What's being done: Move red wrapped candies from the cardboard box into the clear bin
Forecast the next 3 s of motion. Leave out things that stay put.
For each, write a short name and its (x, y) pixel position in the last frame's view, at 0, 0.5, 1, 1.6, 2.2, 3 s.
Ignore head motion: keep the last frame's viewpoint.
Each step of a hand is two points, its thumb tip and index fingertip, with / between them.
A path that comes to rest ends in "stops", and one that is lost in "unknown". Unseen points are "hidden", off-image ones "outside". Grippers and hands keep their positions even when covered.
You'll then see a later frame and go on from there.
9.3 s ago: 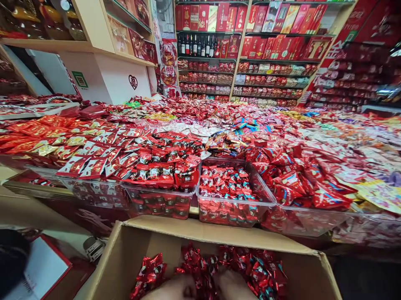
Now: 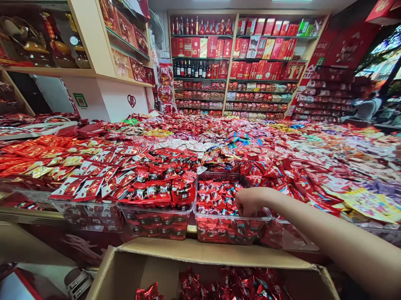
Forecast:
red wrapped candy: hidden hidden hidden (205, 296) (208, 296) (237, 204)
right hand: (250, 217)/(246, 221) (255, 261)/(257, 274) outside outside (216, 294)/(215, 280) (245, 207)/(240, 207)

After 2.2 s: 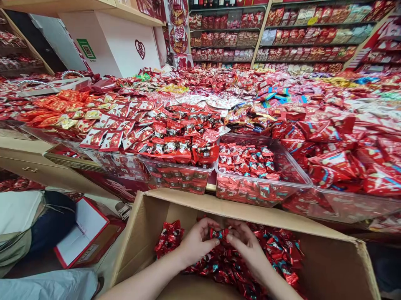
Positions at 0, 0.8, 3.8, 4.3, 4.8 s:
red wrapped candy: (221, 235) (268, 163) hidden hidden hidden
left hand: (221, 244)/(220, 227) (218, 247)/(217, 238) unknown
right hand: (229, 235)/(228, 225) (278, 167)/(270, 167) (278, 182)/(270, 188) (273, 200)/(270, 208) (228, 250)/(220, 248)

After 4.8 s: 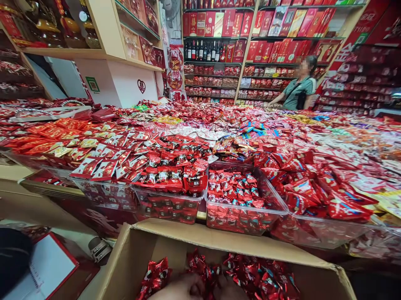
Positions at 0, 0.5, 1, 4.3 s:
red wrapped candy: hidden (202, 271) (209, 277) (210, 166)
left hand: (198, 299)/(205, 294) (197, 285)/(205, 266) (212, 287)/(213, 272) (203, 259)/(201, 254)
right hand: (224, 297)/(215, 295) (218, 294)/(212, 271) (215, 283)/(218, 276) (216, 168)/(212, 169)

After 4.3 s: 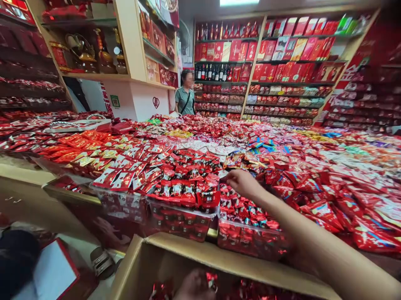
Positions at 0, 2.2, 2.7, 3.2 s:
red wrapped candy: (212, 282) hidden hidden (218, 293)
right hand: (230, 182)/(226, 182) (235, 237)/(233, 241) unknown

